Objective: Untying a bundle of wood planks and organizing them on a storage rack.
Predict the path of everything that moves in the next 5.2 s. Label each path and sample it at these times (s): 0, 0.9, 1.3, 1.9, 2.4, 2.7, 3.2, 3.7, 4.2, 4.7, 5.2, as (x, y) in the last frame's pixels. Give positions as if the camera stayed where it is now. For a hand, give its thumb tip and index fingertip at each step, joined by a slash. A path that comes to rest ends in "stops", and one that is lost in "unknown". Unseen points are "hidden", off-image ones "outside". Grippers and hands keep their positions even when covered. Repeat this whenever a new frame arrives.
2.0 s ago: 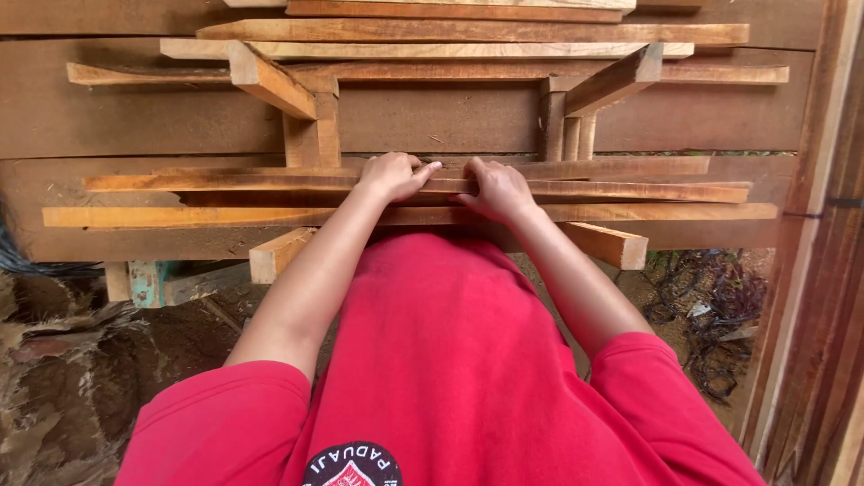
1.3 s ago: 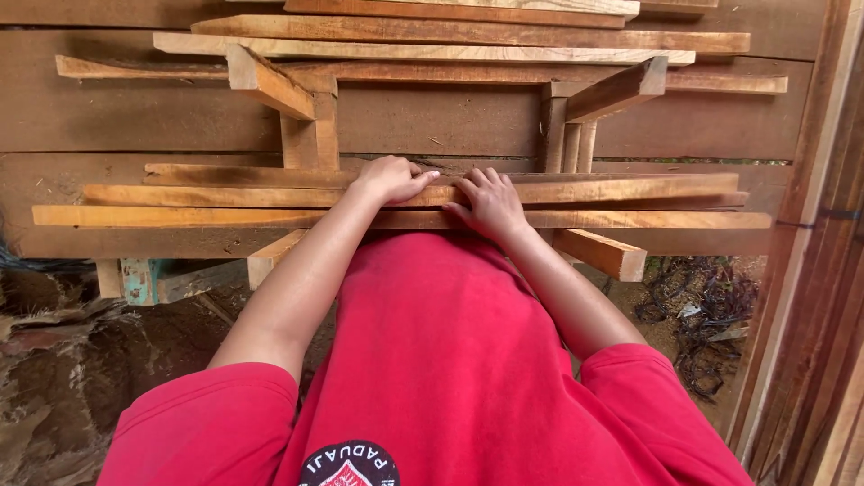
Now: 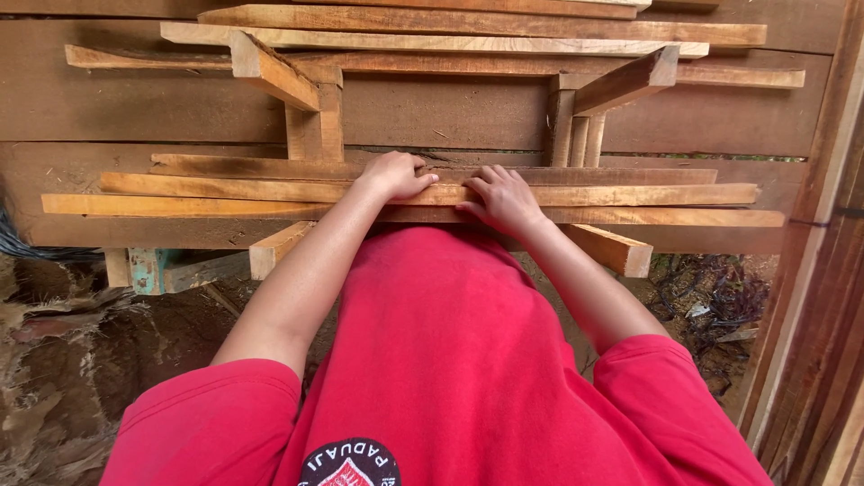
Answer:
left hand: (432, 180)/(423, 173) (431, 178)/(421, 165) (427, 179)/(420, 165) (429, 178)/(422, 166) (435, 169)/(423, 179) (435, 171)/(426, 176) (430, 176)/(424, 173) (427, 176)/(423, 168) (424, 169)/(421, 168) (420, 116)/(415, 116) outside
right hand: (460, 204)/(466, 184) (460, 208)/(468, 183) (454, 204)/(470, 193) (453, 200)/(456, 177) (450, 204)/(456, 183) (450, 208)/(450, 184) (446, 209)/(453, 185) (447, 206)/(452, 183) (460, 176)/(471, 165) (471, 93)/(482, 79) outside

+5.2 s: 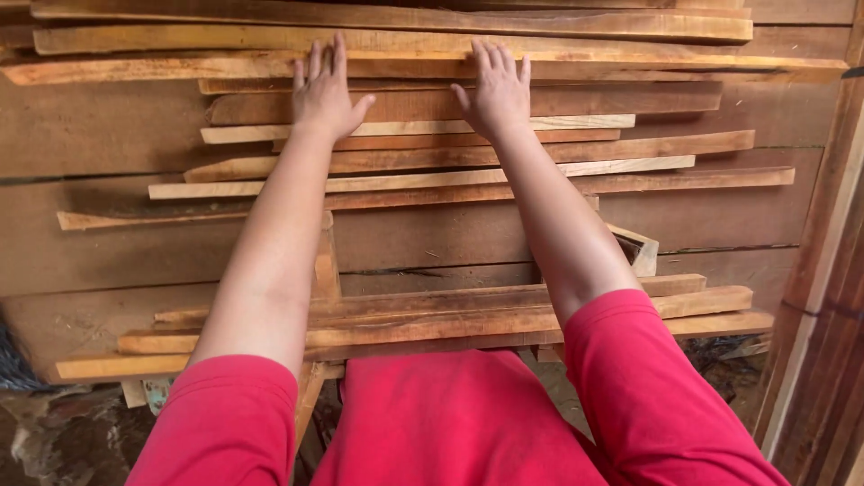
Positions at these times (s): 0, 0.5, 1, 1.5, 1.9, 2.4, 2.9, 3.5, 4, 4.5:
long orange plank with dark streak: (425, 65) (421, 122) (418, 272) (419, 266) (427, 246) (418, 278) (419, 283) (415, 295) (417, 302) (412, 305)
left hand: (371, 95)/(338, 32) (341, 151)/(322, 125) (353, 315)/(325, 284) (354, 284)/(360, 264) (365, 259)/(367, 248) (398, 277)/(372, 273) (397, 289)/(376, 271) (396, 288)/(378, 294) stops
right hand: (454, 84)/(480, 37) (448, 117)/(474, 99) (503, 288)/(517, 246) (472, 284)/(474, 262) (463, 262)/(466, 246) (438, 283)/(457, 276) (444, 295)/(464, 273) (447, 305)/(462, 285) (438, 315)/(447, 295) (430, 321)/(441, 298)

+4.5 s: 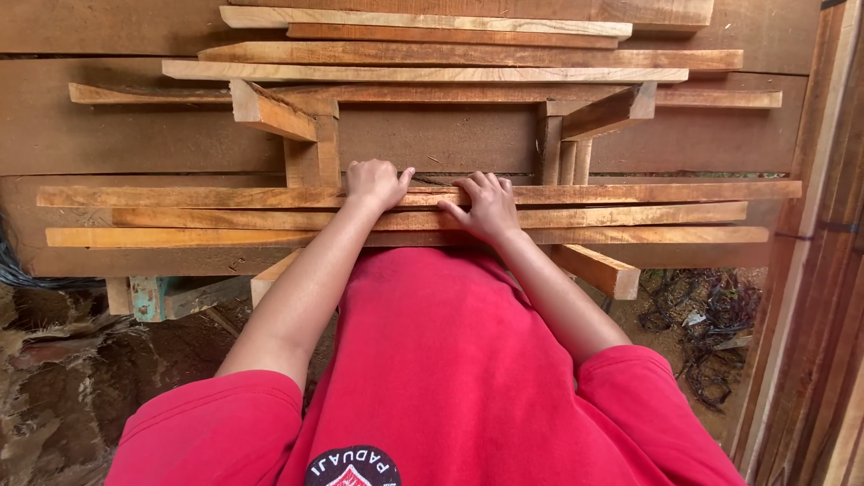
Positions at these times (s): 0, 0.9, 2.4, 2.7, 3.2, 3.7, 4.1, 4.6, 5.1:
long orange plank with dark streak: (424, 196) (431, 193) (416, 227) (423, 235) (428, 234) (427, 236) (428, 235) stops
left hand: (412, 175)/(390, 186) (413, 169)/(395, 191) (413, 185)/(391, 187) (411, 185)/(401, 191) (419, 220)/(409, 201) (417, 214)/(413, 208) (406, 248)/(410, 226) (410, 246)/(412, 222) (400, 245)/(402, 222)
right hand: (443, 205)/(454, 184) (449, 199)/(460, 181) (456, 243)/(458, 218) (458, 247)/(454, 222) (459, 246)/(454, 224) (457, 247)/(455, 225) (459, 249)/(455, 226) (461, 245)/(462, 222) (460, 248)/(457, 216)

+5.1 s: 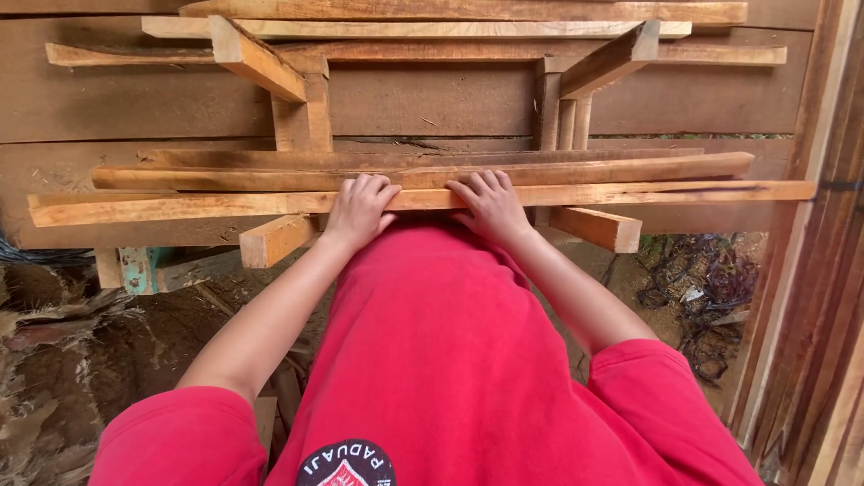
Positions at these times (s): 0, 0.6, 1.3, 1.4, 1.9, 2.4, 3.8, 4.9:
left hand: (393, 216)/(394, 191) (391, 218)/(394, 192) (389, 216)/(390, 193) (388, 215)/(390, 192) (387, 219)/(388, 194) (395, 217)/(390, 192) (410, 220)/(411, 197) (420, 217)/(412, 194)
right hand: (454, 217)/(451, 183) (465, 215)/(463, 189) (458, 214)/(460, 189) (459, 214)/(459, 189) (457, 215)/(458, 191) (458, 213)/(459, 189) (466, 216)/(470, 193) (458, 190)/(470, 179)

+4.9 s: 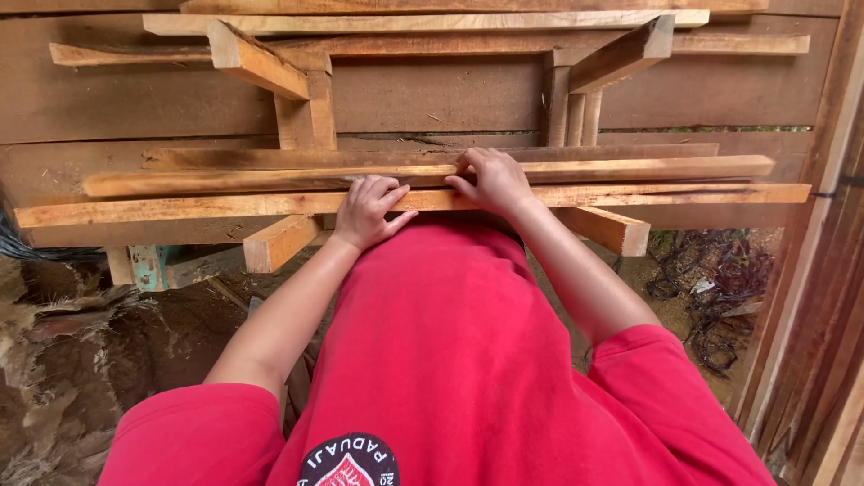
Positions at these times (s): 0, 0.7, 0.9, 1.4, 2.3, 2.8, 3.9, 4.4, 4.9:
left hand: (414, 211)/(405, 188) (414, 213)/(407, 190) (413, 213)/(404, 191) (413, 216)/(405, 194) (413, 215)/(403, 193) (389, 176)/(382, 148) (398, 183)/(387, 173) (387, 180)/(383, 180) (403, 185)/(395, 172)
right hand: (453, 183)/(465, 171) (453, 187)/(458, 164) (457, 176)/(462, 152) (458, 173)/(458, 148) (447, 179)/(448, 152) (444, 177)/(446, 150) (440, 181)/(452, 172) (441, 188)/(457, 178) (434, 186)/(439, 172)

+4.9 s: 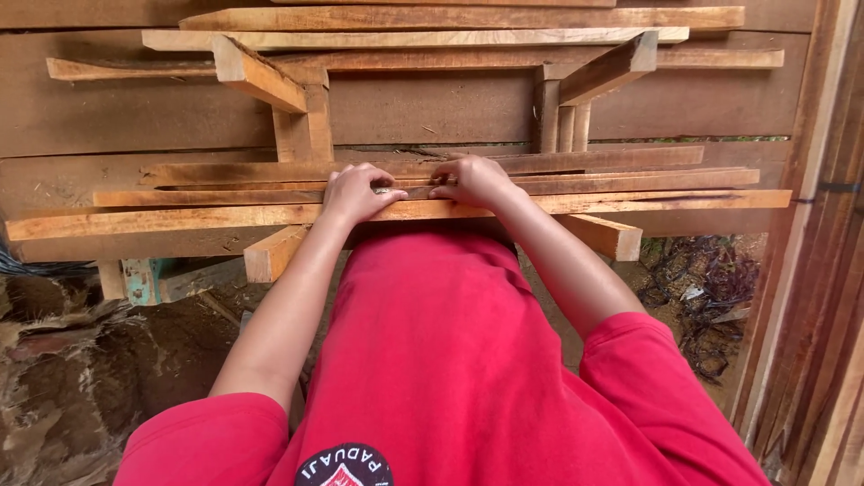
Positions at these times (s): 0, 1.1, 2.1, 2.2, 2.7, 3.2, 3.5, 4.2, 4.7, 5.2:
medium-length golden wood plank: (425, 190) (416, 182) (416, 151) (425, 147) (424, 127) stops
long orange plank with dark streak: (408, 209) (408, 209) (408, 209) (408, 209) (408, 209) (410, 212) (404, 211) (404, 211) (410, 207) (415, 167)
short brown wood plank: (425, 167) (425, 167) (425, 167) (425, 167) (425, 167) (435, 163) (422, 183) stops
left hand: (400, 195)/(393, 183) (404, 192)/(389, 170) (403, 187)/(378, 149) (404, 188)/(382, 152) (400, 197)/(384, 165) (403, 228)/(403, 200) (392, 186)/(380, 174) (391, 186)/(393, 178) (397, 222)/(395, 197) (396, 177)/(391, 159)
right hand: (432, 197)/(437, 183) (431, 196)/(432, 173) (437, 165)/(440, 149) (439, 152)/(440, 141) (454, 155)/(460, 156) (452, 176)/(464, 157) (451, 190)/(457, 173) (448, 193)/(460, 181) (453, 220)/(457, 192) (457, 172)/(461, 160)

